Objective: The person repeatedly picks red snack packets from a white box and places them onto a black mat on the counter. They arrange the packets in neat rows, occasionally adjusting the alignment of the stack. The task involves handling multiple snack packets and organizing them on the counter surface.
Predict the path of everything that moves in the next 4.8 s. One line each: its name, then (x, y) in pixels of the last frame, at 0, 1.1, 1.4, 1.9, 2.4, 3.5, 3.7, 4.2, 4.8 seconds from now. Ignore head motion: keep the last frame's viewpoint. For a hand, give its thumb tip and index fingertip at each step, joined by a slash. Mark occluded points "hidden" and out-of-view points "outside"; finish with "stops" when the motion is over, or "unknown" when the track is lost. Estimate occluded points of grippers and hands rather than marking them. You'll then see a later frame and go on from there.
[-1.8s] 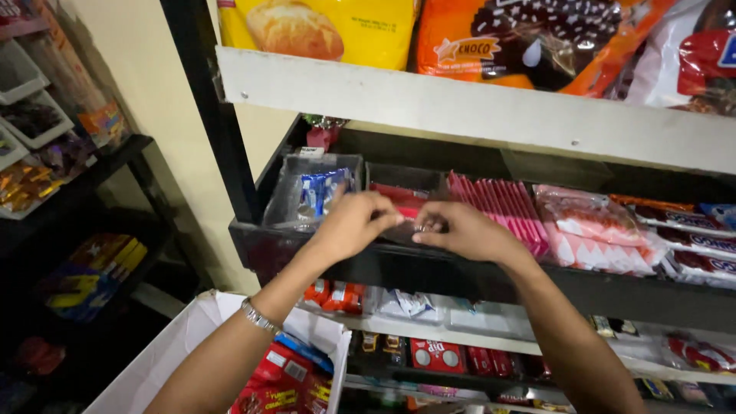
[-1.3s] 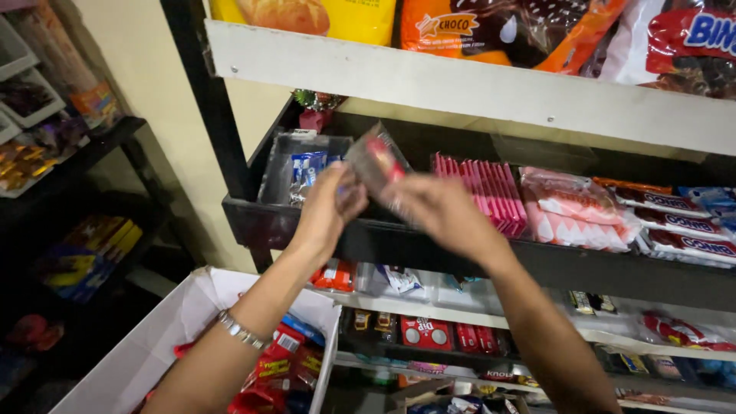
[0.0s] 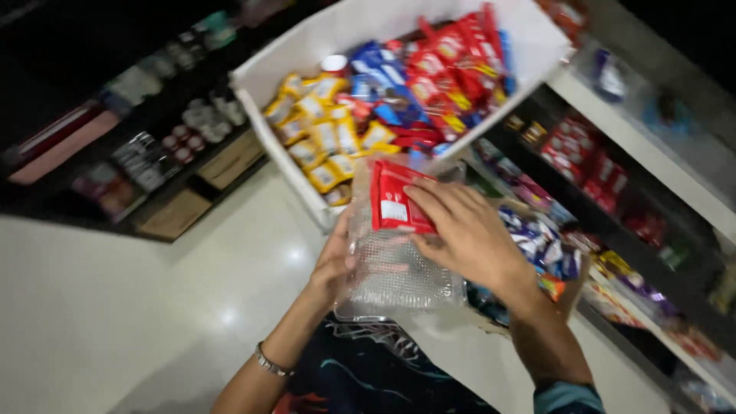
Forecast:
clear plastic tray: (403, 244) (101, 52) (102, 31) outside outside (15, 147) stops
bunch of wide red Nissin wafer packets: (403, 198) outside outside outside outside (94, 93) stops
slim red stick wafer packet: hidden hidden hidden hidden hidden hidden hidden (398, 256) (418, 242)
left hand: (353, 262)/(366, 199) (110, 117)/(75, 59) (69, 43)/outside outside (123, 109)/(126, 86) (119, 330)/(154, 304) (196, 343)/(203, 328) (349, 334)/(362, 310) (335, 320)/(344, 294)
right hand: (414, 238)/(411, 186) (136, 15)/outside outside outside (131, 7)/outside (202, 361)/(209, 355) (270, 405)/(275, 399) (398, 287)/(416, 273) (423, 263)/(432, 239)

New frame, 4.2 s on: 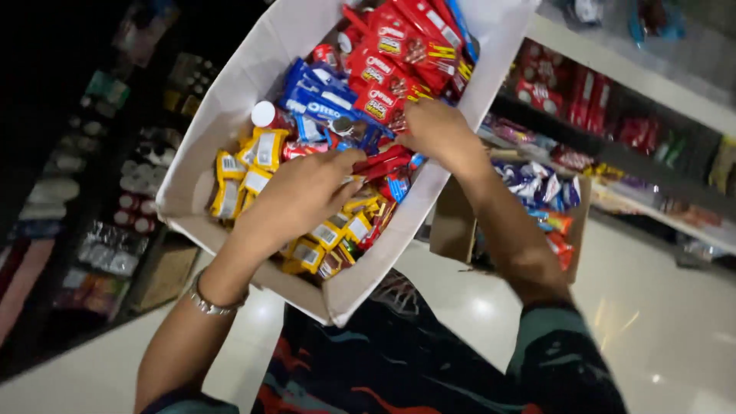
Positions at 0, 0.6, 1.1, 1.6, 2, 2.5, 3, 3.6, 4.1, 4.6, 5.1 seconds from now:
slim red stick wafer packet: (385, 110) (400, 87) (154, 188) outside outside (9, 126) (227, 126) stops
slim red stick wafer packet: hidden hidden hidden hidden hidden hidden hidden hidden (438, 108) (482, 60) (484, 70)
left hand: (357, 184)/(360, 158) (331, 169)/(326, 141) (148, 214)/(113, 196) outside (8, 183)/outside (13, 189)/outside (10, 190)/outside (195, 268)/(162, 249) (406, 223)/(414, 193) (459, 57)/(448, 26) (457, 62)/(446, 23)
right hand: (401, 141)/(412, 119) (415, 106)/(413, 77) (194, 183)/(154, 161) outside (21, 102)/outside (42, 123)/(18, 99) (5, 116)/outside (222, 264)/(209, 238) (450, 203)/(458, 180) (483, 93)/(494, 76) (488, 94)/(491, 74)

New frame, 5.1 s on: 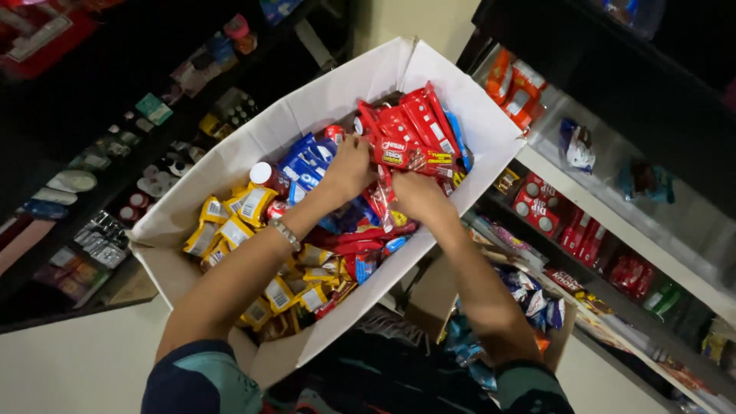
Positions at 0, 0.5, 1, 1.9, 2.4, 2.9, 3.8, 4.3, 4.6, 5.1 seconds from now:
slim red stick wafer packet: (385, 190) (300, 200) (67, 262) outside outside outside stops
left hand: (373, 175)/(368, 144) (276, 198)/(278, 185) (88, 266)/(83, 245) (0, 240)/outside (26, 232)/outside (32, 246)/outside (300, 351)/(307, 339) outside (581, 390)/(553, 380) (667, 350)/(655, 333)
right hand: (394, 208)/(402, 192) (338, 194)/(327, 177) (155, 245)/(147, 221) (73, 203)/(48, 183) (90, 195)/(68, 159) (101, 237)/(56, 198) (328, 367)/(336, 362) outside (603, 403)/(609, 399) (643, 329)/(645, 314)

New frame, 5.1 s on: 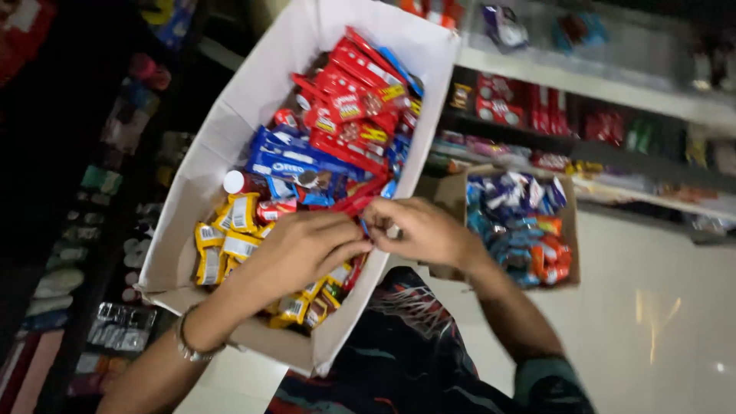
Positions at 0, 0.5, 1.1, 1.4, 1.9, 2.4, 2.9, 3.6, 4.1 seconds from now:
slim red stick wafer packet: (362, 103) (359, 140) (290, 205) (231, 287) (128, 374) outside outside outside outside
left hand: (364, 250)/(356, 238) (350, 165)/(339, 116) (288, 243)/(249, 208) (247, 319)/(180, 295) (138, 413)/(59, 409) outside outside outside (197, 317)/(191, 290)
right hand: (375, 233)/(374, 219) (384, 151)/(375, 126) (324, 212)/(282, 177) (264, 284)/(213, 266) (148, 354)/(106, 354) (50, 345)/(8, 340) (52, 272)/(20, 270) (76, 292)/(56, 279) (253, 281)/(244, 274)

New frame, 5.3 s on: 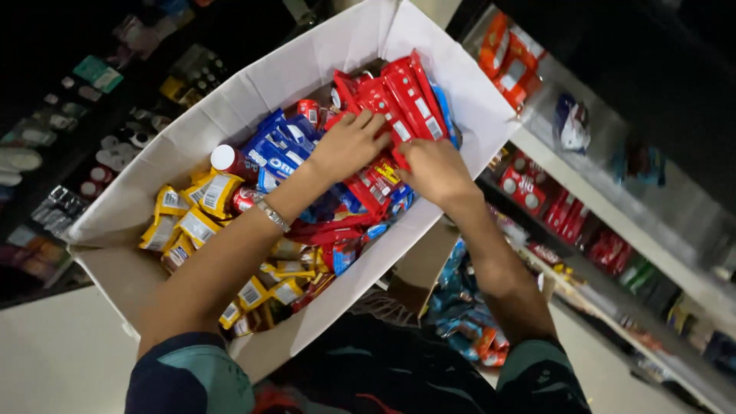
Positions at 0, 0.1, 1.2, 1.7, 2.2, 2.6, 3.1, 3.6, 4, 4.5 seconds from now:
slim red stick wafer packet: (389, 161) (392, 160) (30, 184) outside outside outside outside outside stops
left hand: (371, 147)/(379, 134) (376, 151)/(381, 138) (159, 197)/(157, 174) (51, 219)/(39, 195) outside (14, 140)/outside (7, 152)/outside (100, 198)/(74, 170) (209, 255)/(207, 235) (343, 259)/(354, 239)
right hand: (401, 172)/(404, 154) (401, 173)/(404, 154) (244, 173)/(221, 141) (126, 188)/(112, 173) (42, 91)/(23, 71) (83, 116)/(68, 98) (92, 136)/(87, 123) (171, 176)/(172, 163) (299, 257)/(299, 248) (409, 258)/(415, 249)

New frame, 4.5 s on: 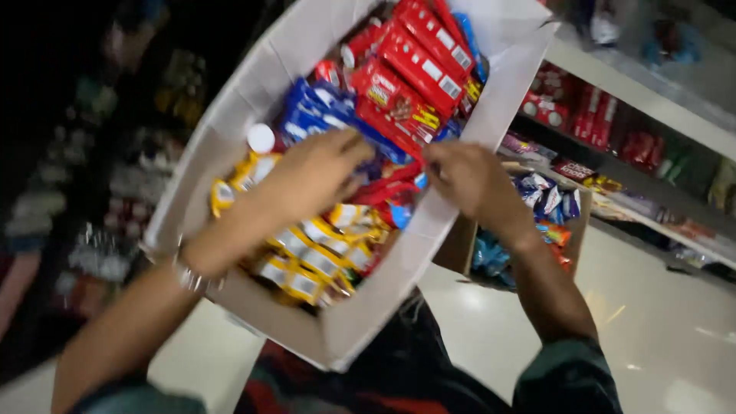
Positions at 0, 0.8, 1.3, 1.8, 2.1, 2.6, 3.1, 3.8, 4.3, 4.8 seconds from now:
slim red stick wafer packet: (397, 99) (439, 99) (348, 119) (183, 175) (108, 141) outside (38, 110) outside hidden hidden
left hand: (359, 182)/(365, 158) (411, 112)/(419, 70) (333, 150)/(291, 103) (152, 221)/(132, 176) (100, 203)/(79, 167) outside (38, 150)/outside (171, 151)/(148, 132) (306, 180)/(296, 174) (434, 134)/(446, 117)
right hand: (424, 167)/(428, 157) (462, 121)/(466, 67) (389, 131)/(364, 69) (246, 167)/(205, 141) (165, 113)/(140, 97) (68, 43)/(35, 18) (119, 92)/(103, 80) (239, 115)/(241, 96) (386, 177)/(390, 168) (500, 162)/(500, 139)

